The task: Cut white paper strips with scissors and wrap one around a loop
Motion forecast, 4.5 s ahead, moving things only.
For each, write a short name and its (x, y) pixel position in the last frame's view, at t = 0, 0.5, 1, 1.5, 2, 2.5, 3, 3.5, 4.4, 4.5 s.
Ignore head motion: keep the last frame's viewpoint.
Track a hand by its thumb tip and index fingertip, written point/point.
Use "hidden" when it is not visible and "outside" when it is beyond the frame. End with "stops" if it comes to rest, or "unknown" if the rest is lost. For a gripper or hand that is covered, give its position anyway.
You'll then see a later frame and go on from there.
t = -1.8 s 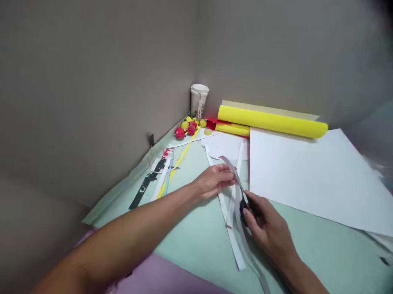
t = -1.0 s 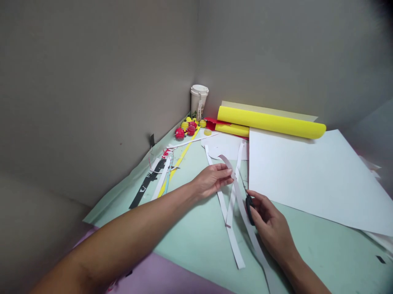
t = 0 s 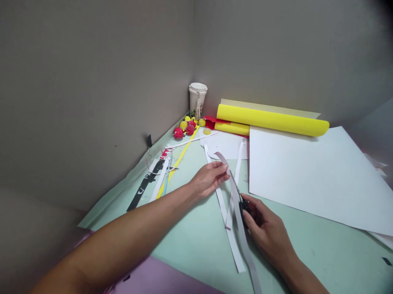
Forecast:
long white paper strip: (240, 222) (241, 223) (241, 223) (239, 224) (246, 224) (244, 225) (242, 225) (242, 224) (251, 224) (249, 225)
left hand: (228, 168)/(226, 166) (228, 167)/(227, 167) (230, 169)/(228, 168) (231, 170)/(229, 170) (230, 170)/(230, 174) (232, 173)/(229, 176) (232, 173)/(231, 174) (233, 173)/(231, 174) (230, 169)/(229, 168) (230, 170)/(229, 168)

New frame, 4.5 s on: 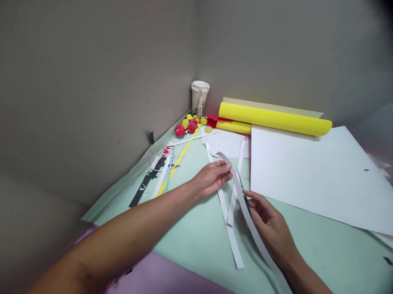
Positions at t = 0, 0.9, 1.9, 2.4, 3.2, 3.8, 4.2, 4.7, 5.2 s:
black-handled scissors: (245, 196) (247, 198) (248, 192) (250, 191) stops
left hand: (232, 167)/(231, 166) (235, 169)/(233, 169) (233, 173)/(232, 171) (228, 165)/(231, 165) (220, 155)/(227, 159) (222, 155)/(225, 159) (221, 157)/(216, 163) (219, 155)/(216, 161) (226, 155)/(227, 165)
right hand: (247, 206)/(244, 194) (248, 209)/(244, 194) (243, 205)/(250, 183) stops

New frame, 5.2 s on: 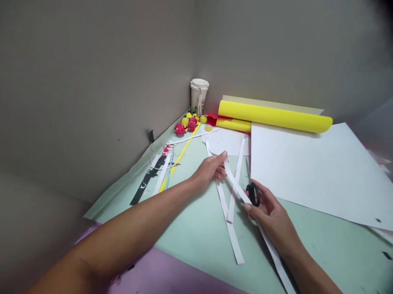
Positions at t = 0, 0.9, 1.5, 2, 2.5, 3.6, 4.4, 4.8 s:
black-handled scissors: (252, 187) (252, 187) (253, 187) (263, 184) (248, 195) (244, 195) stops
long white paper strip: (256, 219) (254, 219) (259, 218) (245, 218) (239, 218) (234, 218) (241, 218) (242, 219)
left hand: (226, 152)/(227, 163) (239, 171)/(235, 177) (236, 170)/(237, 173) (233, 166)/(235, 169) (236, 164)/(235, 165) (236, 165)/(233, 165) stops
right hand: (245, 202)/(250, 182) (245, 203)/(252, 181) (262, 194)/(253, 183) (266, 192)/(261, 180) (249, 204)/(245, 189) (246, 206)/(243, 188) stops

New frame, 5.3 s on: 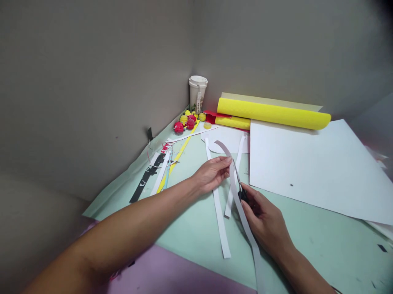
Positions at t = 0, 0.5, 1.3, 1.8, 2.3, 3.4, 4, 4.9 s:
black-handled scissors: (241, 190) (237, 196) (234, 201) (232, 199) (236, 192) (249, 188) (246, 191) (244, 191)
long white paper strip: (243, 216) (233, 215) (229, 218) (228, 217) (228, 216) (250, 216) (247, 216) (245, 213)
left hand: (233, 161)/(230, 162) (217, 158)/(214, 155) (215, 159)/(211, 154) (214, 158)/(211, 154) (216, 157)/(214, 156) (234, 164)/(228, 167) (234, 162)/(231, 166) (236, 164)/(232, 167)
right hand: (243, 202)/(241, 185) (242, 205)/(238, 188) (241, 214)/(235, 201) (239, 211)/(233, 197) (243, 205)/(239, 191) (253, 196)/(249, 182) (248, 197)/(243, 187) (247, 202)/(243, 186)

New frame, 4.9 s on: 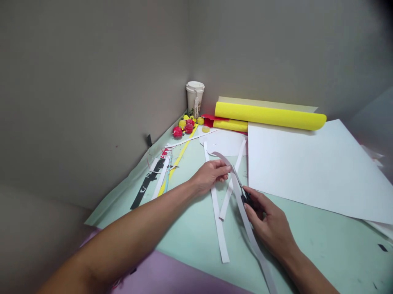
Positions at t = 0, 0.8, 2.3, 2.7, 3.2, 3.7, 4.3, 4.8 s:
left hand: (234, 169)/(231, 171) (238, 175)/(235, 176) (239, 176)/(238, 177) (240, 176)/(238, 177) (240, 176)/(238, 178) (236, 171)/(231, 174) (232, 166)/(228, 169) (232, 165)/(229, 169)

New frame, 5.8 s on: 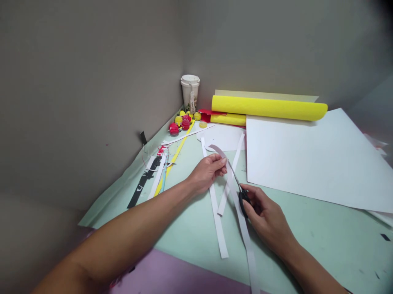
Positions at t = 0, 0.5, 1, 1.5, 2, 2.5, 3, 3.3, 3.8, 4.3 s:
black-handled scissors: (241, 192) (242, 191) (241, 191) (245, 190) (242, 192) (242, 192) (243, 190) (244, 191) (244, 191) (253, 183)
left hand: (230, 160)/(226, 163) (231, 161)/(226, 164) (231, 161)/(227, 164) (230, 161)/(227, 164) (231, 161)/(226, 164) (231, 160)/(226, 164) (235, 165)/(232, 169) (236, 168)/(234, 171) (238, 169)/(234, 172) (231, 166)/(227, 171)
right hand: (245, 202)/(240, 187) (244, 201)/(241, 185) (245, 201)/(241, 186) (247, 199)/(244, 185) (245, 202)/(240, 187) (245, 202)/(240, 188) (246, 201)/(242, 185) (247, 201)/(243, 185) (247, 200)/(242, 185) (253, 189)/(250, 180)

